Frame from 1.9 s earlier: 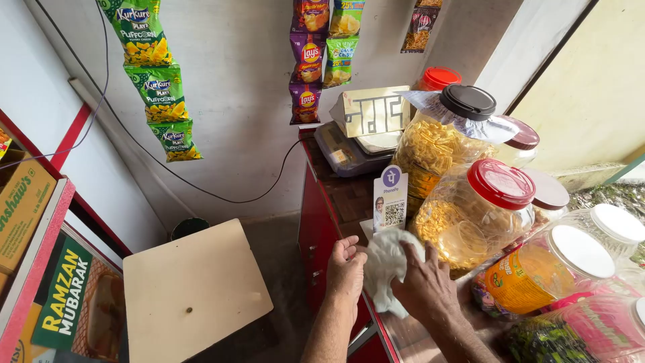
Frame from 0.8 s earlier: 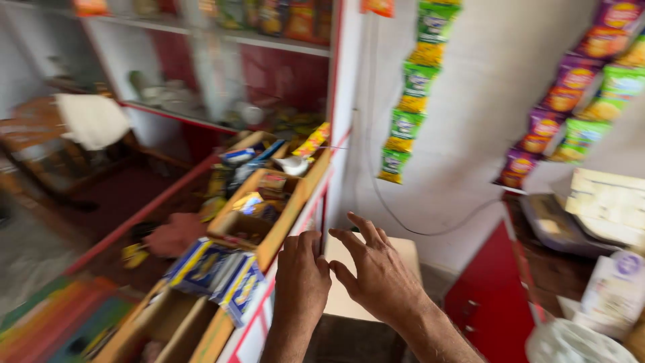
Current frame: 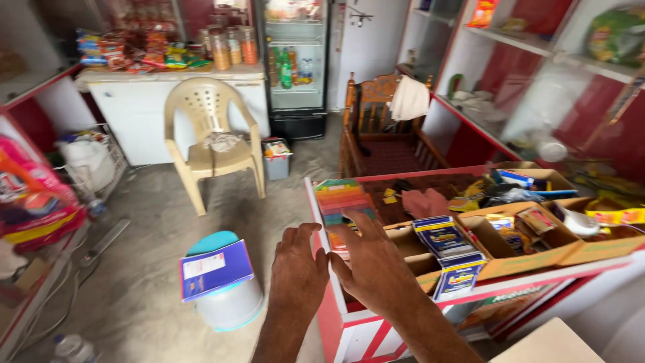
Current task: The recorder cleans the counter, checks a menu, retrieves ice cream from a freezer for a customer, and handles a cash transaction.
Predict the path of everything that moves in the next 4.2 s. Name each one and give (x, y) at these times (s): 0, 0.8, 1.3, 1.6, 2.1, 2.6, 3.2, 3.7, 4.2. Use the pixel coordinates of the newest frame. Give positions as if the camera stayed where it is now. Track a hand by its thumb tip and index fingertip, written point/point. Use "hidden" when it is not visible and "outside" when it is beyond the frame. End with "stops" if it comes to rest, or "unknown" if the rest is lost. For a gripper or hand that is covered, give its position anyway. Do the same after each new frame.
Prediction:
left hand: (320, 254)/(316, 228) outside outside outside outside outside outside outside outside
right hand: (334, 259)/(330, 227) (13, 325)/outside outside outside outside outside outside outside outside

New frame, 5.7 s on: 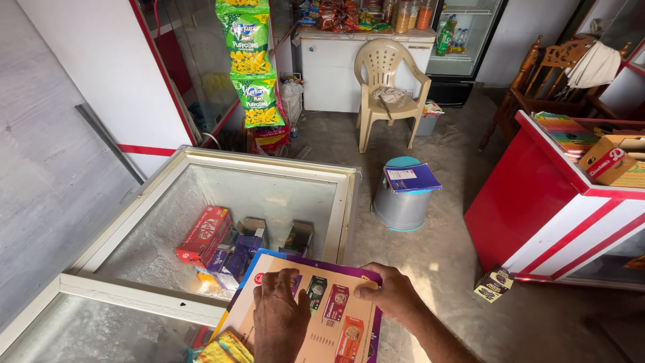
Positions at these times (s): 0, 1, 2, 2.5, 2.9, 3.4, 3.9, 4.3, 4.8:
stack of menu cards with yellow rag: (307, 315) (366, 280) (523, 298) (602, 327) outside outside (555, 231) (503, 206) (477, 197)
left hand: (304, 294)/(294, 271) (366, 300)/(365, 272) (408, 282)/(395, 265) (467, 286)/(465, 266) (582, 306)/(576, 277) (533, 277)/(529, 250) unknown
right hand: (356, 290)/(362, 273) (497, 320)/(493, 312) outside outside outside outside outside (601, 214)/(604, 211) (546, 192)/(546, 188)

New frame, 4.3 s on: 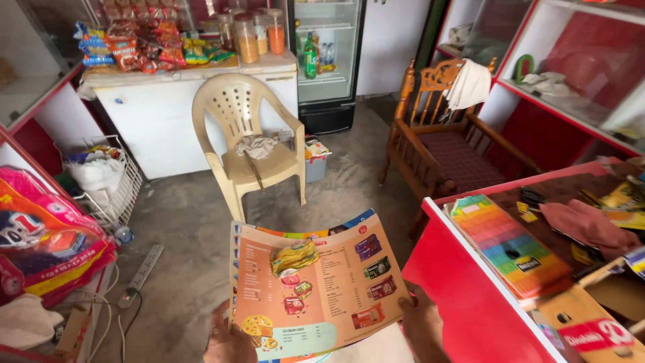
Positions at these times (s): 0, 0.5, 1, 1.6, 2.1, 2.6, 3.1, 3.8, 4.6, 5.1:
stack of menu cards with yellow rag: (314, 285) (268, 228) (258, 219) (256, 233) (280, 279) stops
left hand: (237, 319)/(228, 302) (230, 298)/(222, 282) (249, 285)/(244, 270) (258, 292)/(244, 273) (278, 318)/(271, 300) (280, 323)/(273, 301) outside/(234, 345) outside outside outside
right hand: (403, 299)/(405, 284) (346, 271)/(346, 259) (311, 271)/(312, 255) (300, 277)/(308, 254) (289, 292)/(289, 271) (288, 307)/(284, 285) (262, 351)/(256, 318) outside outside outside

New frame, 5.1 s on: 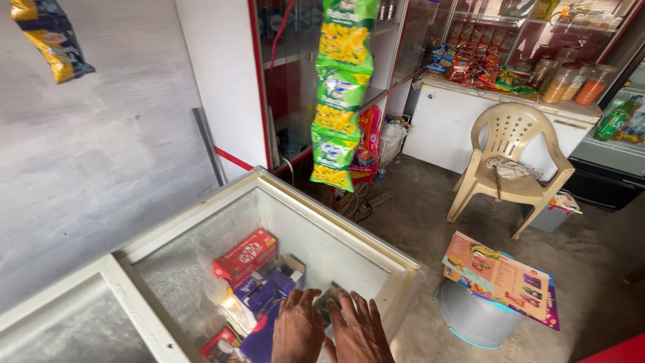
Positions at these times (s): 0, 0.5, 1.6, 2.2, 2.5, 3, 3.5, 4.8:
sliding glass freezer lid: (71, 333) (71, 333) (71, 333) (71, 333) (71, 333) (71, 333) (71, 333) outside
left hand: (315, 311)/(318, 287) (295, 323)/(296, 300) outside/(307, 359) outside/(289, 349) outside/(294, 351) outside/(296, 362) outside outside
right hand: (326, 338)/(334, 299) (303, 362)/(313, 314) outside outside outside outside outside outside

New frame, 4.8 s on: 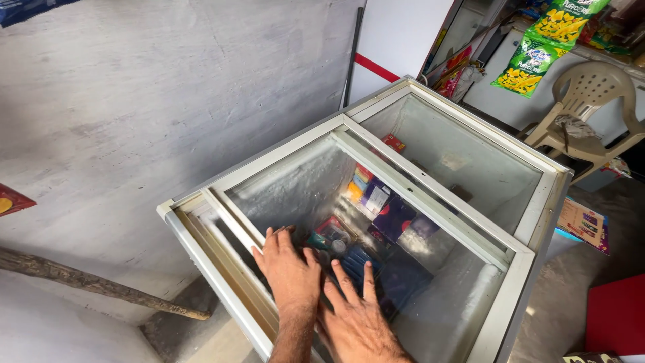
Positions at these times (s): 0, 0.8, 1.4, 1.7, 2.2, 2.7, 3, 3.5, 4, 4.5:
sliding glass freezer lid: (368, 247) (414, 189) (425, 174) (431, 171) (433, 161) (427, 148) (427, 148) hidden hidden hidden
cardboard box of assorted ice creams: (331, 240) (331, 240) (331, 240) (331, 240) (331, 240) (331, 240) (331, 240) (331, 240) (331, 240) (336, 225)
left hand: (305, 247)/(287, 228) (366, 218)/(352, 204) (371, 216)/(368, 190) (377, 214)/(376, 188) (376, 210)/(379, 177) (356, 251)/(343, 236) (338, 253)/(329, 243) (329, 259)/(321, 251) (330, 255)/(324, 246) (331, 255)/(325, 246)
right hand: (320, 324)/(319, 297) (389, 243)/(379, 221) (399, 219)/(396, 203) (393, 233)/(386, 217) (389, 223)/(382, 205) (379, 234)/(375, 220) (358, 245)/(354, 231) (343, 255)/(338, 240) (337, 257)/(333, 241) (338, 259)/(333, 243)

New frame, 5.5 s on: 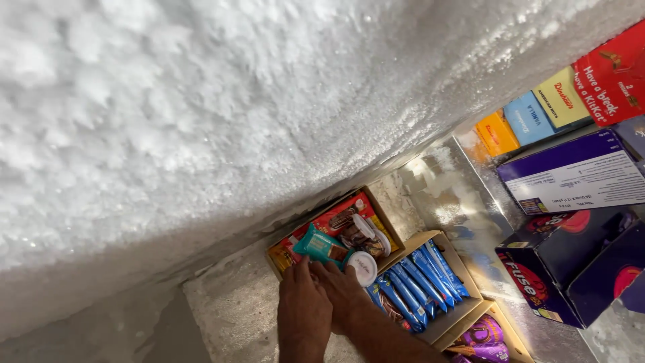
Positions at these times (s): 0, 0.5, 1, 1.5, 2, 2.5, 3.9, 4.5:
cardboard box of assorted ice creams: (336, 243) (341, 231) (340, 231) (336, 233) (329, 240) (332, 235) (337, 251) (330, 260)
left hand: (317, 283)/(304, 259) (317, 297)/(300, 270) (319, 306)/(299, 277) (312, 300)/(298, 273) (312, 309)/(293, 286) (308, 305)/(292, 282) (302, 307)/(293, 295) (295, 323)/(286, 305)
right hand: (313, 320)/(305, 274) (328, 292)/(331, 250) (316, 299)/(305, 259) (308, 283)/(309, 263) (310, 282)/(311, 274) (310, 297)/(303, 267) (301, 310)/(304, 288) (294, 331)/(288, 293)

